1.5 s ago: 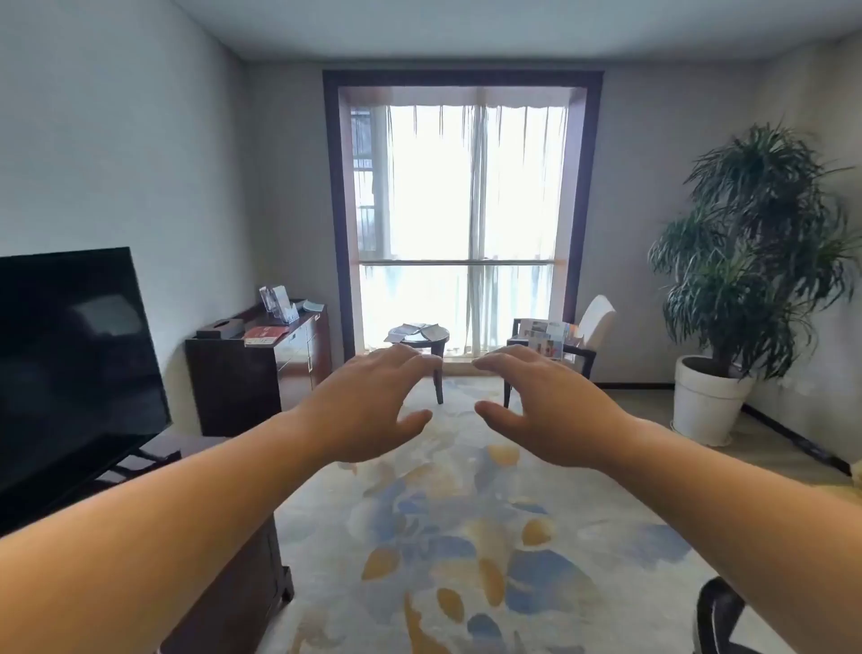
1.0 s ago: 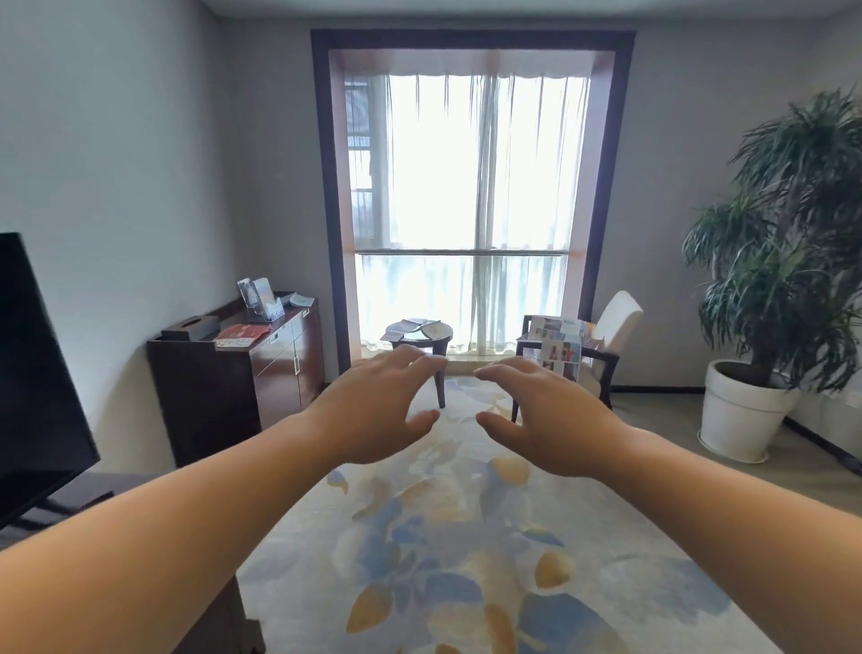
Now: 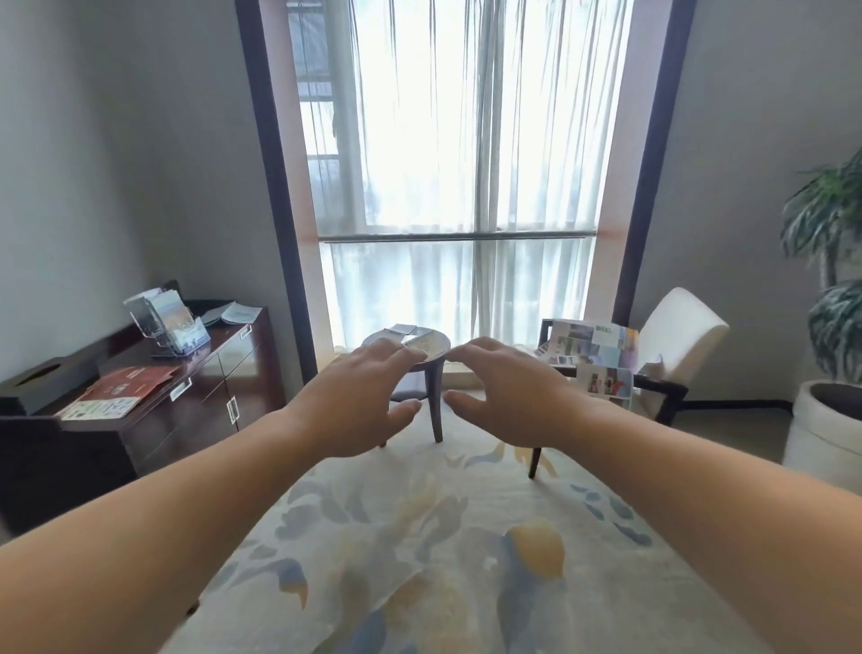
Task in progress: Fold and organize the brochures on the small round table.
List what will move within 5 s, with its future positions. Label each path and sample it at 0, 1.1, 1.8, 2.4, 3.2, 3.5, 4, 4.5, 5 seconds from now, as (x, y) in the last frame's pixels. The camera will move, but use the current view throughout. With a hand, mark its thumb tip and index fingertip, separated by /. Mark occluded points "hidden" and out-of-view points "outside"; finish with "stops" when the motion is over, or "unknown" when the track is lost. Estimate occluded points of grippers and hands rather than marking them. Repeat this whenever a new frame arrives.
cream brochure with food illustration: (426, 345) (426, 345) (426, 345) (426, 345) (426, 345) (426, 345) (421, 344) (425, 324) (418, 343)
left hand: (421, 397)/(427, 348) (406, 274)/(409, 261) (408, 266)/(410, 257) (420, 273)/(421, 268) (420, 304)/(420, 302) (419, 320)/(419, 319) (424, 342)/(416, 339) (418, 324)/(418, 325) (411, 341)/(408, 341)
right hand: (445, 389)/(440, 349) (416, 269)/(417, 260) (413, 264)/(415, 259) (424, 271)/(424, 269) (423, 299)/(423, 300) (424, 313)/(425, 314) (430, 320)/(432, 323) (430, 319)/(433, 321) (425, 335)/(427, 335)

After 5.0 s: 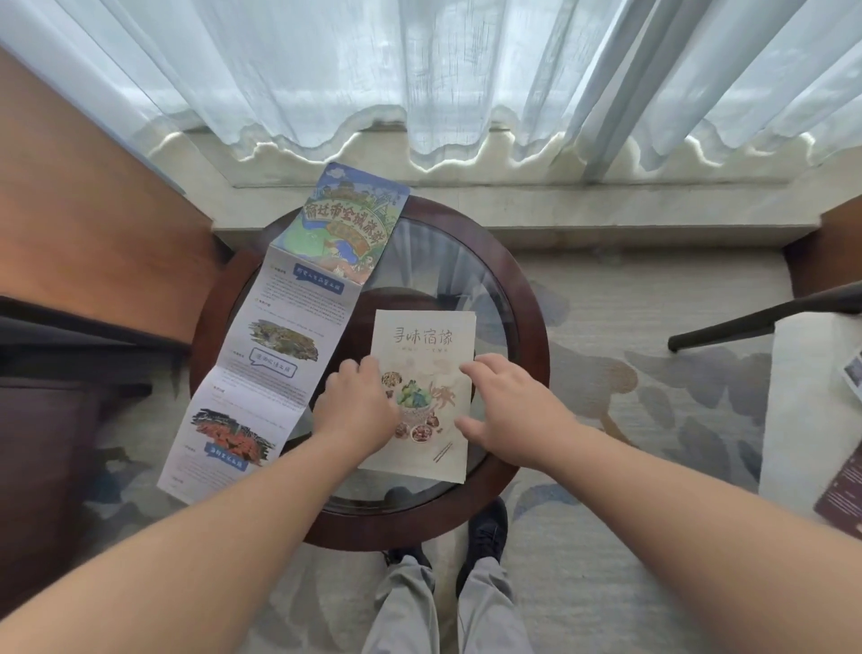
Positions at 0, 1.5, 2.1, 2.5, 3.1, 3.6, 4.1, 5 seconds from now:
cream brochure with food illustration: (419, 394) (417, 398) (418, 413) stops
colorful cartoon accordion brochure: (285, 337) (285, 337) (317, 352) (336, 360) (324, 335) (330, 351) (300, 349) (298, 344)
left hand: (389, 392)/(375, 365) (350, 369)/(349, 338) (301, 258)/(276, 248) (299, 241)/(309, 259) (232, 279)/(234, 274) (334, 393)/(304, 334) (331, 324)/(311, 285) (292, 357)/(246, 309)
right hand: (451, 414)/(459, 358) (434, 431)/(430, 349) (362, 340)/(367, 269) (323, 311)/(338, 253) (269, 378)/(264, 322) (335, 391)/(337, 325) (329, 347)/(318, 304) (341, 365)/(311, 277)

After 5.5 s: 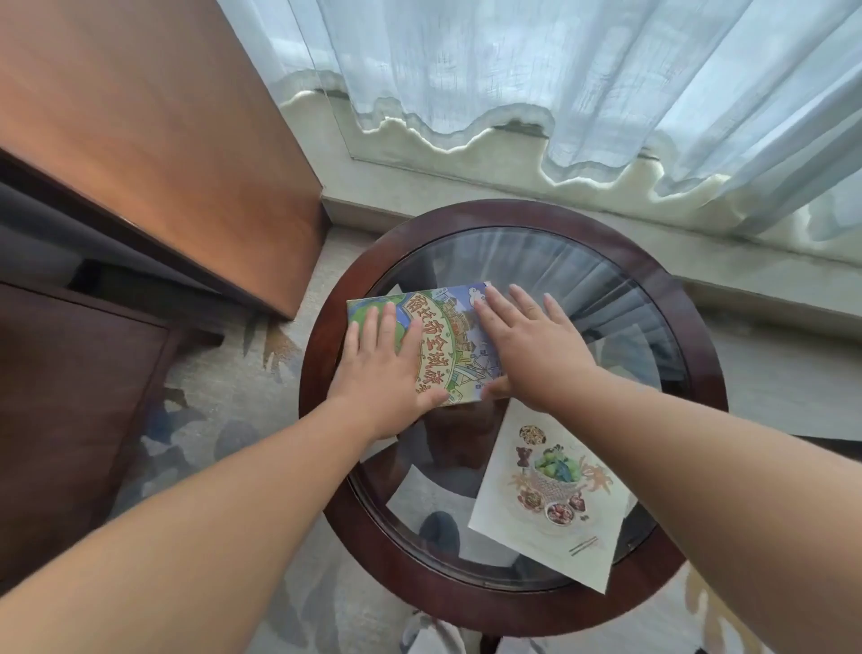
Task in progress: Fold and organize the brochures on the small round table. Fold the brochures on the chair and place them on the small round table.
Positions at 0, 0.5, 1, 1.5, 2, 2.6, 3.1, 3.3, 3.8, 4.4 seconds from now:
left hand: (445, 380)/(414, 308) (662, 360)/(651, 276) unknown
right hand: (469, 386)/(475, 284) (803, 396)/(827, 282) unknown

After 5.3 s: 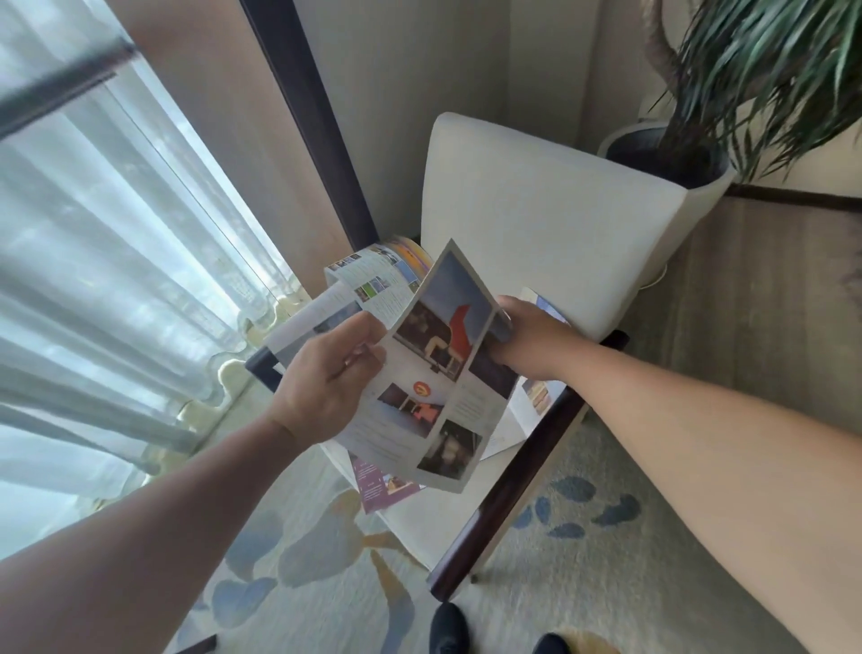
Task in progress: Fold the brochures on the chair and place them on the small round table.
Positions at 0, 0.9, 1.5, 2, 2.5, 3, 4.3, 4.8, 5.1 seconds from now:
pale teal brochure with horse statue cover: (428, 371) (439, 375) (445, 378) (447, 360) (455, 345) (458, 337) (172, 515) outside outside
left hand: (379, 349)/(381, 354) (370, 348)/(377, 356) (340, 339)/(349, 349) (403, 352)/(413, 352) (421, 342)/(437, 312) (422, 328)/(410, 301) (114, 493)/(120, 484) outside outside
right hand: (484, 342)/(484, 326) (516, 360)/(517, 342) (541, 310)/(548, 317) (459, 343)/(457, 346) (475, 332)/(474, 319) (485, 323)/(467, 306) (166, 431)/(179, 426) outside outside

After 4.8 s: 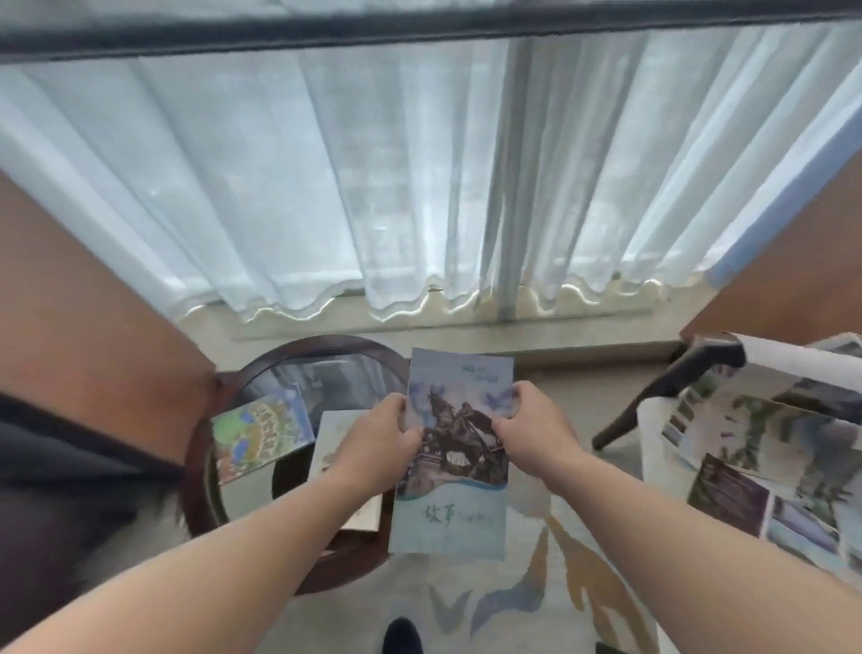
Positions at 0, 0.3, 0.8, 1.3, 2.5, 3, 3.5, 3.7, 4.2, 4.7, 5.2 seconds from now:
pale teal brochure with horse statue cover: (454, 452) (353, 442) (342, 444) (338, 446) (353, 446) (406, 428) hidden hidden hidden hidden hidden
pink brochure with wine jar cover: (788, 526) (788, 526) (788, 526) (788, 526) (788, 526) (788, 526) (788, 526) (788, 526) (832, 614) (799, 602) (802, 558)
left hand: (423, 415)/(419, 411) (335, 428)/(333, 414) (324, 447)/(316, 425) (372, 426)/(355, 402) (380, 478)/(362, 445) (613, 455)/(603, 415) outside/(835, 502) outside outside outside outside
right hand: (498, 413)/(494, 400) (408, 429)/(409, 399) (376, 443)/(387, 396) (375, 456)/(375, 401) (391, 460)/(397, 413) (651, 475)/(665, 449) outside outside outside outside outside

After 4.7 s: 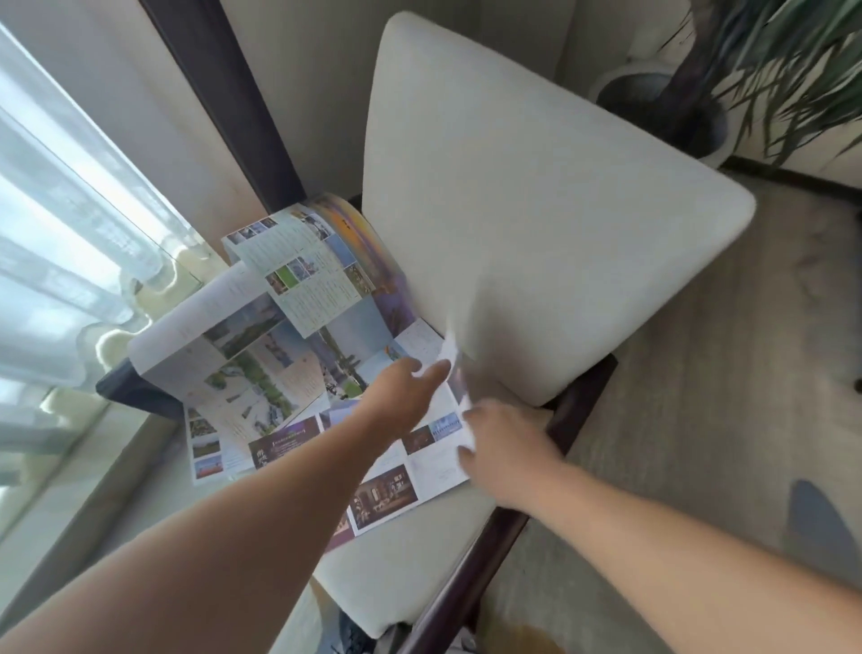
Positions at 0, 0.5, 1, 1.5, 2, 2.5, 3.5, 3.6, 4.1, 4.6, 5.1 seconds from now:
pink brochure with wine jar cover: (411, 445) (384, 421) (341, 385) (260, 328) (279, 299) (255, 334) (235, 353) (208, 361) outside outside outside
left hand: (445, 360)/(426, 379) (363, 386)/(374, 372) (302, 337)/(313, 314) (111, 292)/(118, 273) (2, 218)/(117, 294) (111, 344)/(118, 334) (45, 428)/(69, 381) outside outside unknown
right hand: (460, 436)/(467, 421) (425, 428)/(429, 415) (369, 511)/(377, 399) (345, 418)/(319, 326) (214, 394)/(221, 455) (198, 390)/(219, 385) (136, 363)/(170, 314) (75, 385)/(92, 356) outside unknown

